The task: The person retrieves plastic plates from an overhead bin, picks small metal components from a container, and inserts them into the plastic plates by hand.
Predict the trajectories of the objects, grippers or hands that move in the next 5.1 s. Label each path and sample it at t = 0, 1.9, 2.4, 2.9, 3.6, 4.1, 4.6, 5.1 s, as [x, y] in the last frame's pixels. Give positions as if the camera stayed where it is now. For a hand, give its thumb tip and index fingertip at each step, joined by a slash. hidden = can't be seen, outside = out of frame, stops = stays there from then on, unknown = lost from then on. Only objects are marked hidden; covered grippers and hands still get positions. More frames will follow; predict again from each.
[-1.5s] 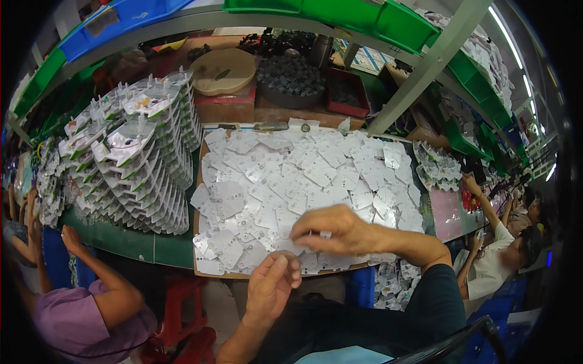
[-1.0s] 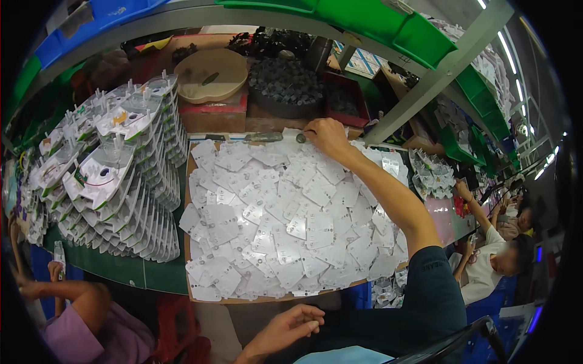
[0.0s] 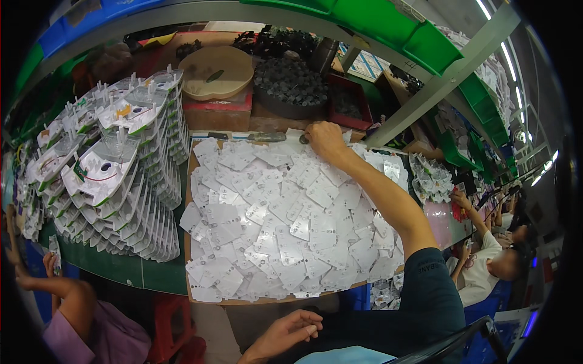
right hand: [308, 136]/[311, 135] [219, 91]/[217, 80] [198, 103]/[198, 87] [212, 98]/[207, 93] [226, 70]/[225, 73] [237, 224]/[230, 222] [271, 248]/[261, 241] [274, 264]/[267, 259]

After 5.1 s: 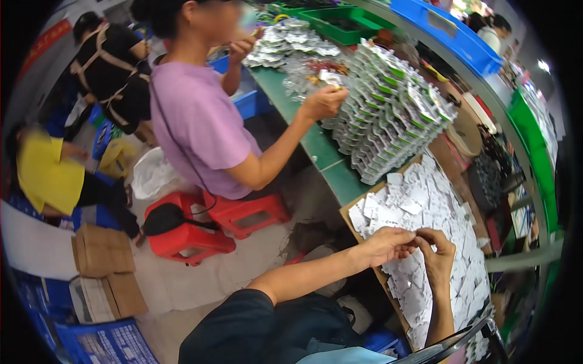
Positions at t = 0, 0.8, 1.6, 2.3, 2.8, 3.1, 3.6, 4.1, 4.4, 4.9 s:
left hand: [410, 232]/[415, 236] [412, 240]/[406, 255] [389, 282]/[396, 283] [383, 283]/[388, 289] [380, 286]/[386, 293] [379, 287]/[384, 293] [375, 292]/[379, 297] [376, 291]/[381, 294] [377, 293]/[383, 297] [367, 297]/[370, 299]
right hand: [419, 240]/[421, 233] [420, 250]/[419, 248] [474, 218]/[474, 216] [467, 217]/[467, 220] [468, 217]/[468, 218] [469, 217]/[469, 218] [469, 216]/[470, 218] [467, 218]/[468, 219] [475, 216]/[476, 216] [431, 235]/[433, 230]

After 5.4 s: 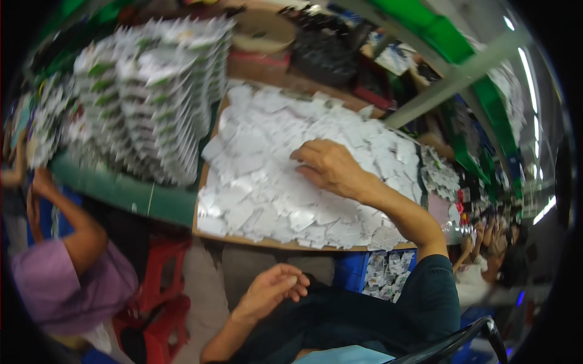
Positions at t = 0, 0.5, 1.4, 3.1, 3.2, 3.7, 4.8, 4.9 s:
small white plastic squeeze bottle: [366, 112] [361, 113] [361, 107] hidden hidden [350, 97] [359, 112] [359, 112]
right hand: [301, 170]/[300, 159] [365, 117]/[372, 115] [357, 106]/[365, 104] [342, 108]/[339, 104] [342, 108]/[339, 104] [347, 103]/[351, 101] [366, 114]/[368, 108] [367, 114]/[369, 108]

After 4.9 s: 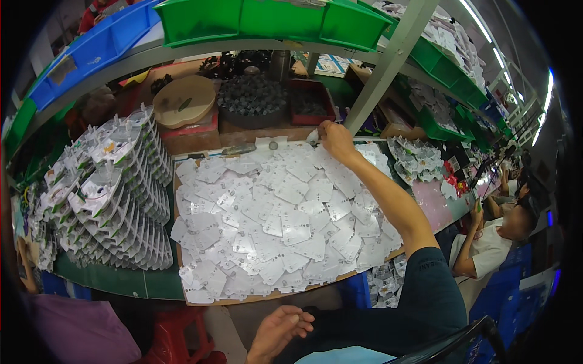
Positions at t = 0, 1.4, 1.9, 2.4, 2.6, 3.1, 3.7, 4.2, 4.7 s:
left hand: [294, 316]/[300, 311] [274, 309]/[278, 297] [291, 322]/[300, 315] [295, 322]/[304, 317] [296, 324]/[305, 318] [304, 331]/[311, 322] [297, 331]/[303, 323] [281, 318]/[287, 307] [266, 303]/[268, 293]
right hand: [323, 135]/[322, 129] [287, 199]/[284, 193] [279, 140]/[279, 139] [278, 141]/[281, 139] [278, 141]/[281, 139] [274, 171]/[274, 166] [264, 199]/[264, 194] stops

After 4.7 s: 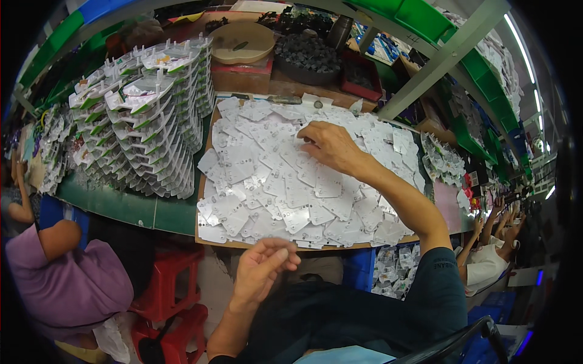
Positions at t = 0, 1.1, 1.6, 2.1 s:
left hand: [283, 251]/[287, 241] [292, 238]/[296, 226] [296, 269]/[301, 261] [298, 277]/[302, 268]
right hand: [305, 146]/[304, 140] [327, 141]/[326, 135] [323, 101]/[323, 100] [321, 104]/[324, 103]

